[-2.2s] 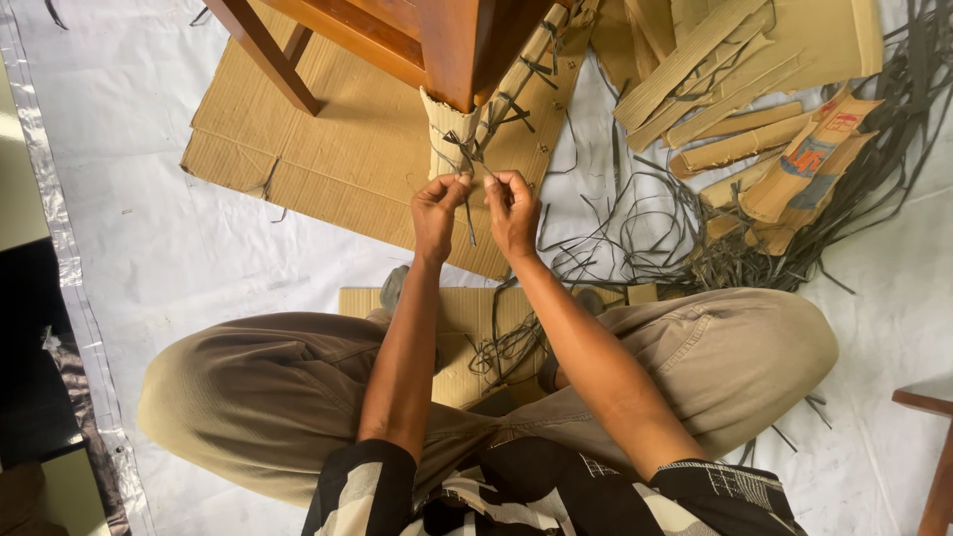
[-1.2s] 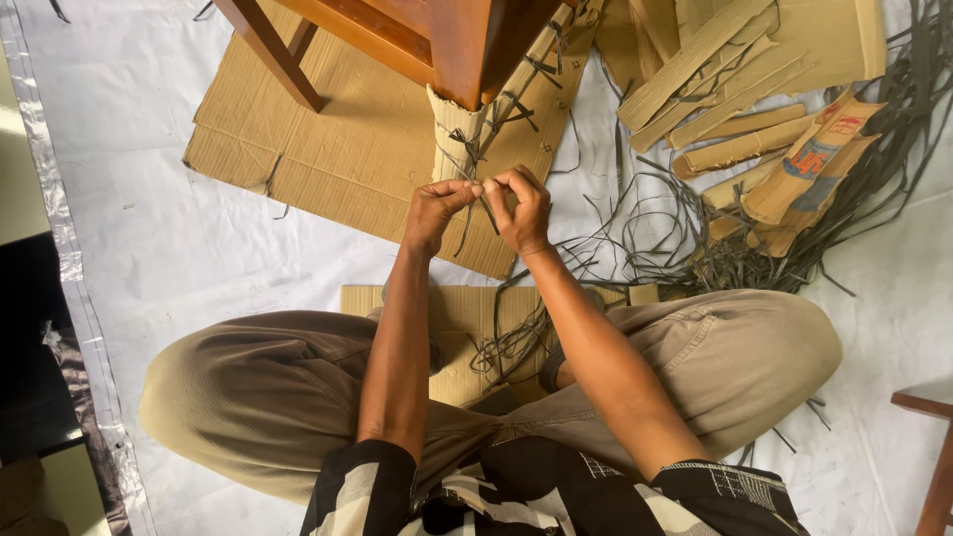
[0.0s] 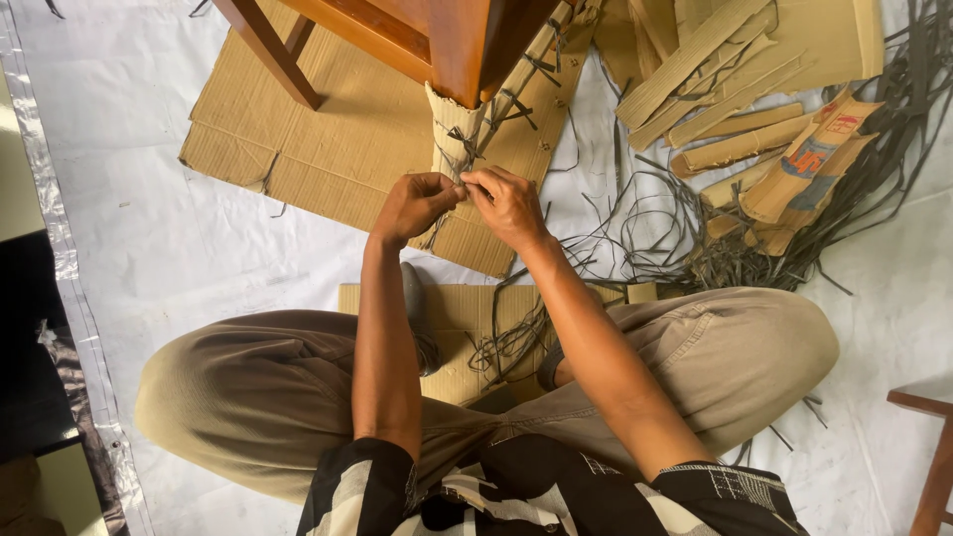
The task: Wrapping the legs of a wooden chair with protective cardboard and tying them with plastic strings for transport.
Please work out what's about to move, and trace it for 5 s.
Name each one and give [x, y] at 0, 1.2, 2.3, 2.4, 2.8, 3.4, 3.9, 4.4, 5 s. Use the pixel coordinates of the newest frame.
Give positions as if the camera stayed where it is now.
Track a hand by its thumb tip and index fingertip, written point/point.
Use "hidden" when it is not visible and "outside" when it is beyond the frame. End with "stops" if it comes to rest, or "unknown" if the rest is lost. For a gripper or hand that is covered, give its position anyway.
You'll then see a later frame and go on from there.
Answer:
black plastic string: [460, 177] [458, 173] [459, 158] [460, 157] [464, 157] [467, 157] [461, 154] [470, 172] [467, 170]
left hand: [465, 194]/[460, 200] [469, 184]/[466, 169] [440, 168]/[434, 177] [436, 167]/[431, 177] [445, 175]/[437, 190] [449, 177]/[443, 196] [432, 155]/[425, 171] [473, 189]/[471, 194] [484, 190]/[478, 197]
right hand: [468, 179]/[461, 179] [470, 180]/[463, 176] [487, 163]/[494, 164] [494, 159]/[500, 162] [492, 162]/[498, 162] [494, 163]/[493, 165] [500, 154]/[499, 159] [483, 181]/[479, 187] [471, 180]/[476, 174]

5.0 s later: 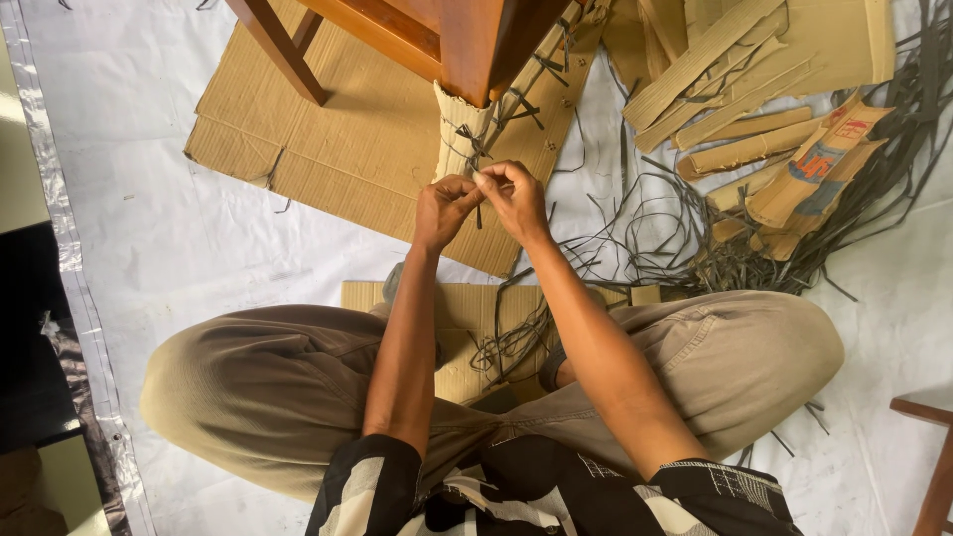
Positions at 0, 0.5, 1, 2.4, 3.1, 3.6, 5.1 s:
left hand: [489, 190]/[483, 197] [476, 193]/[473, 207] [450, 160]/[461, 176] [468, 176]/[465, 166] [472, 174]/[466, 166] [455, 156]/[454, 158] [467, 171]/[468, 176]
right hand: [476, 179]/[481, 173] [476, 178]/[468, 172] [476, 178]/[468, 170] [476, 176]/[467, 169] [477, 177]/[471, 167] [491, 166]/[491, 166] [517, 127]/[521, 103]

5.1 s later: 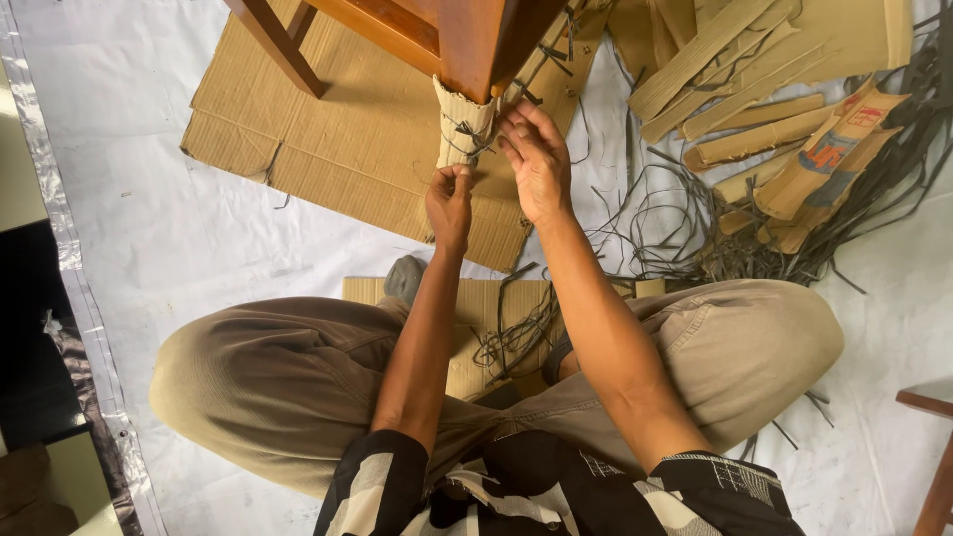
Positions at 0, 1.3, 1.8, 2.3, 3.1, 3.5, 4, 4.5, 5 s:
black plastic string: hidden hidden hidden [576, 247] [566, 251] [529, 216] [514, 148] [476, 148] [484, 158]
left hand: [465, 169]/[467, 173] [475, 152]/[461, 162] [496, 175]/[493, 193] [545, 266]/[535, 268] [540, 252]/[535, 255] [527, 211]/[526, 215] [430, 151]/[435, 154] [435, 116]/[448, 109] [435, 172]/[432, 174]
right hand: [515, 124]/[519, 100] [555, 196]/[556, 190] [560, 231]/[561, 227] [594, 248]/[593, 242] [597, 222]/[600, 203] [528, 221]/[534, 207] [517, 158]/[516, 149] [482, 139]/[474, 140] [498, 172]/[497, 166]

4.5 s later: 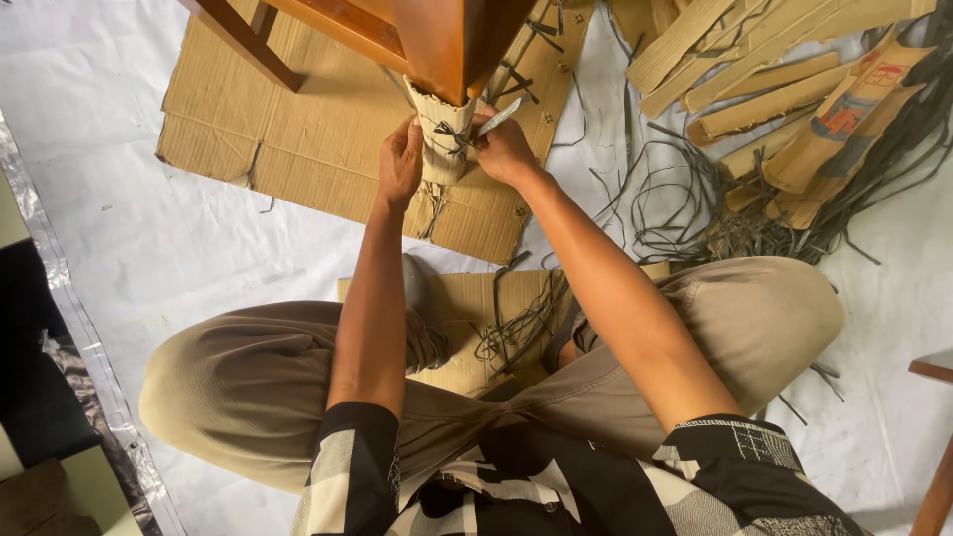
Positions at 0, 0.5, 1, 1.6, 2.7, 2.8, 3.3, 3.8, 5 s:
black plastic string: [465, 149] [474, 157] [463, 193] [464, 202] [460, 187] [461, 185] [459, 188] [453, 186] [459, 168]
left hand: [419, 119]/[433, 111] [425, 174]/[423, 176] [455, 181]/[454, 184] [464, 185]/[461, 185] [453, 181]/[454, 189] [453, 180]/[457, 184] [447, 178]/[462, 182] [458, 199]/[453, 204] [433, 162]/[429, 173]
right hand: [471, 139]/[463, 140] [489, 171]/[489, 165] [472, 196]/[470, 194] [473, 209]/[469, 205] [469, 190]/[463, 187] [469, 189]/[465, 187] [470, 185]/[467, 179] [469, 192]/[460, 187] [485, 182]/[477, 178]

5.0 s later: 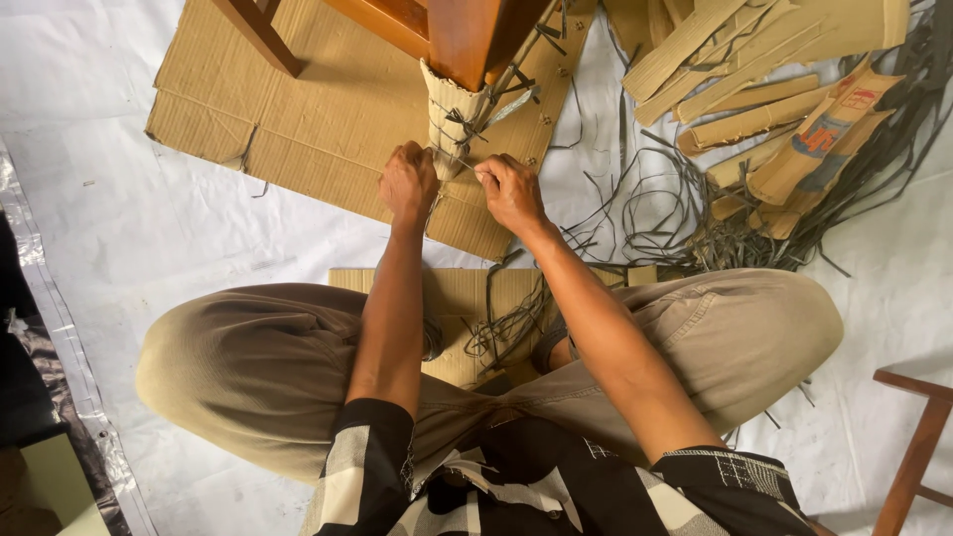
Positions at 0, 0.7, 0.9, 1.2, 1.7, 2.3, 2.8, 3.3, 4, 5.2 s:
left hand: [430, 153]/[425, 164] [455, 194]/[454, 198] [455, 188]/[453, 196] [429, 154]/[447, 168] [453, 165]/[451, 175] [448, 166]/[451, 178] [444, 167]/[449, 170] [448, 166]/[447, 172] [442, 149]/[444, 152] [476, 199]/[478, 198]
right hand: [481, 175]/[474, 172] [459, 181]/[450, 168] [460, 179]/[449, 173] [461, 175]/[455, 172] [459, 180]/[455, 175] [464, 173]/[456, 165] [460, 181]/[453, 170] [460, 181]/[461, 171] [469, 187]/[469, 186] [510, 228]/[509, 221]

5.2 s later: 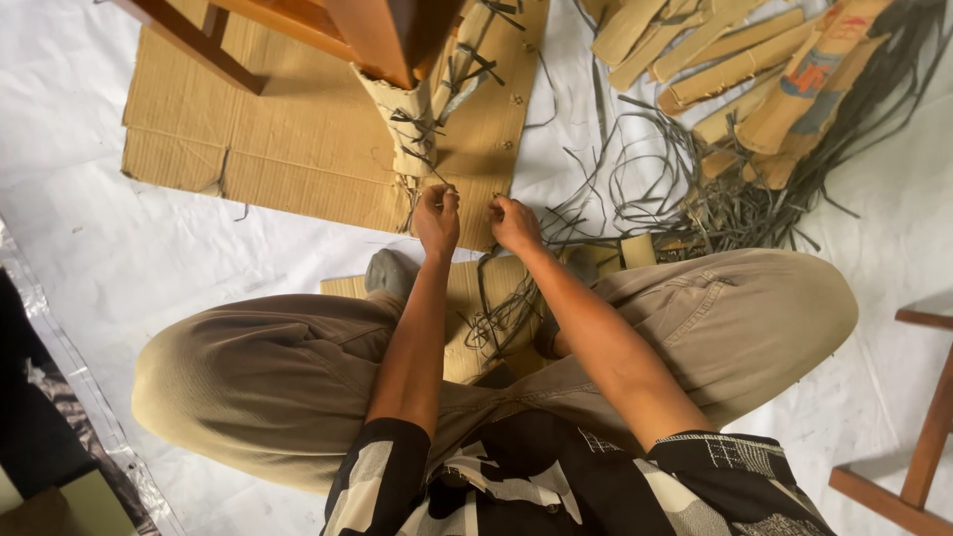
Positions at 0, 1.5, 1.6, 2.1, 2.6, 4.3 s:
black plastic string: [426, 162] [406, 169] stops
black plastic string: hidden hidden hidden [559, 222] [487, 212] [393, 171]
left hand: [449, 191]/[452, 190] [511, 238]/[512, 237] [510, 239]/[510, 238] [514, 226]/[514, 228] [490, 210]/[489, 212] [369, 140]/[368, 127]
right hand: [492, 215]/[490, 208] [628, 217]/[640, 191] [626, 213]/[634, 189] [581, 194]/[579, 173] [491, 221]/[490, 222] [424, 152]/[427, 149]

